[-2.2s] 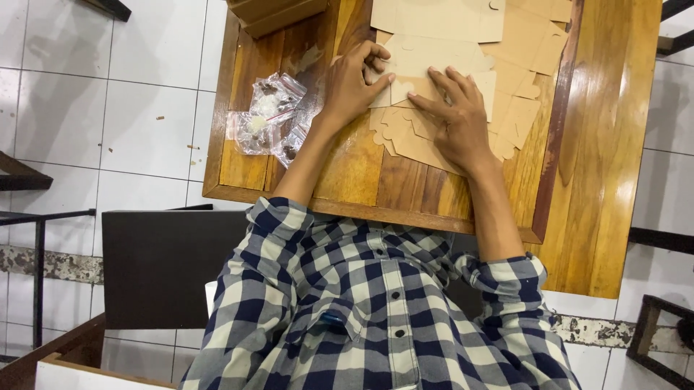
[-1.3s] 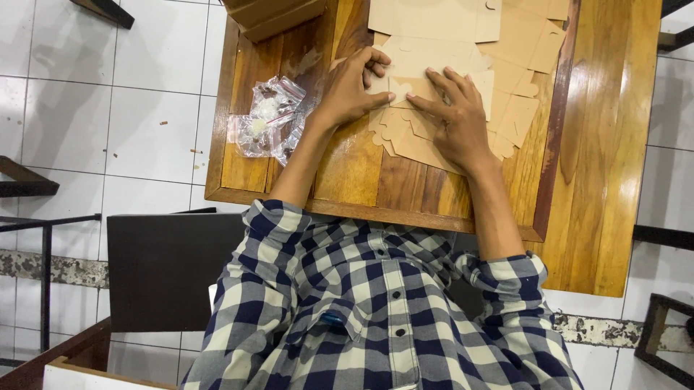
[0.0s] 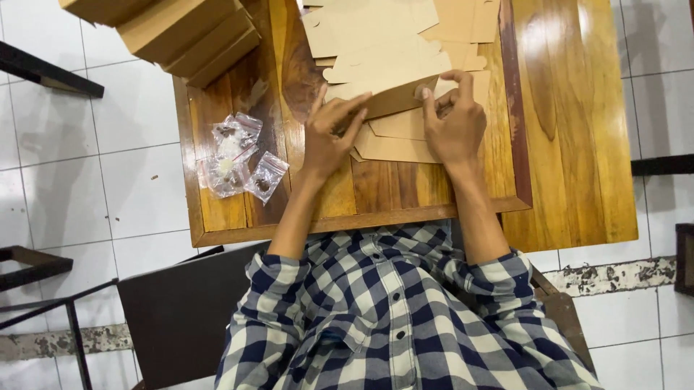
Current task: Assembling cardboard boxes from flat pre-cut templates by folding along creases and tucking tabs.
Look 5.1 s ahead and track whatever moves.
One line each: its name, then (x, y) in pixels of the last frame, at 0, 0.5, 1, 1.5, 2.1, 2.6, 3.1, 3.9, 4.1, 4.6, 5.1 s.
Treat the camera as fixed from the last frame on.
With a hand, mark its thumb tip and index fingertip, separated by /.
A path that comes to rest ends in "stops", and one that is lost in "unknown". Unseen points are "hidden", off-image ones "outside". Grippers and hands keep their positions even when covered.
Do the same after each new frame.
tan cardboard box template: (380, 49) (364, 91) (386, 108) (392, 106) (367, 93) (356, 111) (371, 111) (372, 111) (375, 111) (374, 112) (380, 106)
left hand: (368, 113)/(367, 95) (419, 161)/(435, 146) (450, 168)/(456, 144) (402, 135)/(402, 98) (395, 143)/(394, 103) (339, 104)/(341, 78) (387, 147)/(380, 94) (386, 147)/(378, 94) (387, 145)/(374, 91) (368, 118)/(334, 70) (384, 117)/(373, 74)
right hand: (424, 90)/(444, 75) (466, 86)/(465, 79) (464, 98)/(475, 63) (465, 83)/(488, 33) (398, 64)/(402, 28) (369, 120)/(362, 85) (385, 134)/(415, 58) (395, 97)/(430, 37) (396, 116)/(433, 48) (397, 137)/(413, 85) (416, 116)/(411, 108)

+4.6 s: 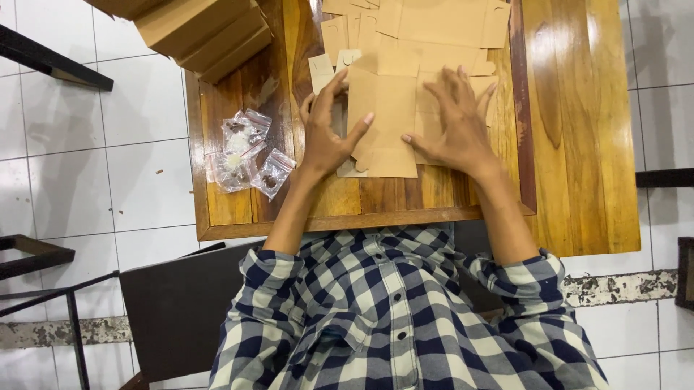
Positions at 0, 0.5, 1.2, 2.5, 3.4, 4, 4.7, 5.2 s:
tan cardboard box template: (382, 114) (388, 108) (412, 113) (422, 104) (430, 119) stops
left hand: (375, 118)/(344, 70) (392, 118)/(382, 75) (395, 134)/(394, 103) (382, 91)/(397, 88) (396, 86)/(385, 77) (394, 106)/(383, 81) (390, 143)/(391, 98) (389, 140)/(386, 98)
right hand: (403, 139)/(421, 88) (423, 119)/(418, 111) (479, 95)/(487, 79) (413, 155)/(398, 113) (476, 106)/(478, 82) (478, 106)/(479, 82) (494, 109)/(492, 80) (492, 109)/(491, 80)

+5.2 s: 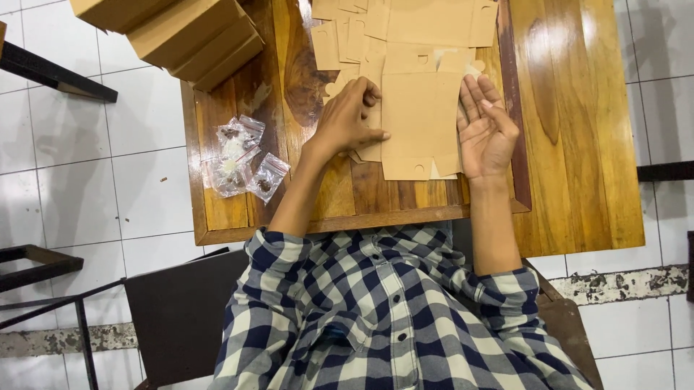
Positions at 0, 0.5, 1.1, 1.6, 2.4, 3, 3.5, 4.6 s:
tan cardboard box template: (420, 117) (420, 117) (420, 117) (420, 118) (406, 114) (403, 118) (402, 111) (398, 110)
left hand: (381, 140)/(377, 99) (386, 95)/(368, 78) (388, 120)/(378, 103) (398, 183)/(378, 134) (363, 161)/(350, 136) (411, 179)/(407, 148) (439, 157)/(440, 152) (433, 128)/(440, 135)
right hand: (483, 106)/(481, 78) (478, 103)/(479, 79) (472, 108)/(474, 81) (469, 111)/(477, 85) (402, 177)/(392, 162) (491, 166)/(491, 147) (490, 175)/(491, 140) (483, 160)/(470, 150)

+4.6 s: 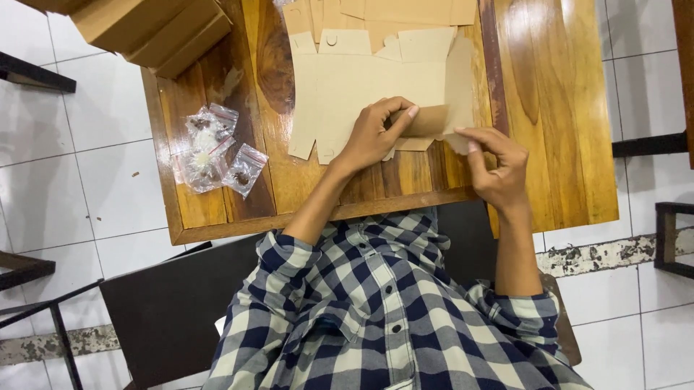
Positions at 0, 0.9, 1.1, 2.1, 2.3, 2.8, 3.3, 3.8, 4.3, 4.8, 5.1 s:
tan cardboard box template: (377, 92) (377, 88) (376, 88) (373, 86) (373, 87) (377, 100) (366, 96) (355, 73) (345, 73) (348, 75) (350, 65)
left hand: (415, 111)/(421, 118) (421, 119)/(424, 125) (421, 121)/(423, 125) (418, 147)/(425, 141) (414, 145)/(420, 143) (409, 163)/(414, 162) (369, 165)/(373, 170) (282, 122)/(308, 104) (384, 147)/(370, 127) (357, 128)/(364, 118) (340, 115)/(349, 103)
right hand: (465, 143)/(452, 133) (438, 134)/(443, 132) (436, 132)/(442, 130) (429, 143)/(438, 137) (426, 146)/(435, 141) (487, 88)/(489, 71) (457, 110)/(459, 102) (384, 149)/(398, 161) (374, 150)/(378, 155) (354, 172)/(351, 154) (355, 170)/(354, 144)

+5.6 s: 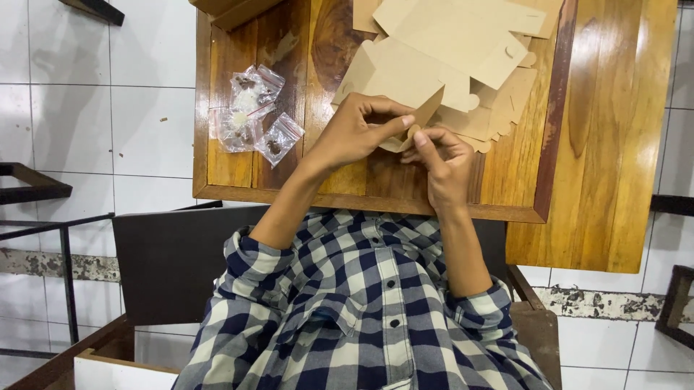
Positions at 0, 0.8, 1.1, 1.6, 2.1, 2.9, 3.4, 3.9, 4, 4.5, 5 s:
tan cardboard box template: (425, 63) (429, 58) (429, 52) (441, 56) (472, 85) (483, 88) (459, 67) (458, 62) (458, 62) (481, 73) (473, 64)
left hand: (411, 122)/(420, 112) (411, 132)/(423, 123) (414, 128)/(423, 119) (419, 130)/(431, 121) (415, 138)/(434, 129) (426, 134)/(442, 129) (436, 129)/(449, 122) (437, 133)/(455, 125) (436, 135)/(453, 129) (440, 128)/(457, 115) (441, 131)/(466, 102)
right hand: (418, 132)/(413, 135) (420, 131)/(418, 136) (425, 127)/(426, 126) (435, 129)/(432, 129) (432, 142)/(432, 140) (502, 136)/(494, 115) (452, 124)/(464, 127) (472, 120)/(451, 128) (474, 123)/(459, 130) (498, 133)/(468, 129) (471, 143)/(468, 110)

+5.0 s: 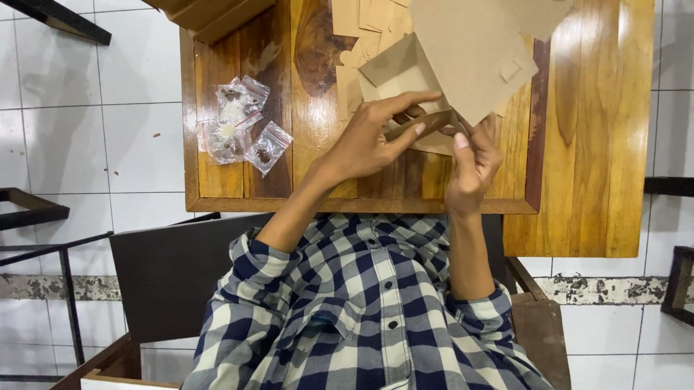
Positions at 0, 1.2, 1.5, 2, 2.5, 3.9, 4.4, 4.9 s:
tan cardboard box template: (450, 63) (441, 62) (441, 60) (444, 60) (445, 60) (437, 78) (432, 65) (398, 48)
left hand: (424, 130)/(446, 100) (425, 130)/(439, 96) (425, 124)/(434, 107) (427, 125)/(435, 109) (428, 125)/(436, 108) (383, 140)/(393, 143) (406, 137)/(422, 123) (471, 73)/(448, 32)
right hand: (455, 140)/(450, 107) (438, 123)/(449, 104) (441, 125)/(456, 103) (444, 122)/(462, 109) (440, 123)/(458, 112) (424, 136)/(427, 133) (419, 140)/(439, 108) (442, 133)/(475, 110)

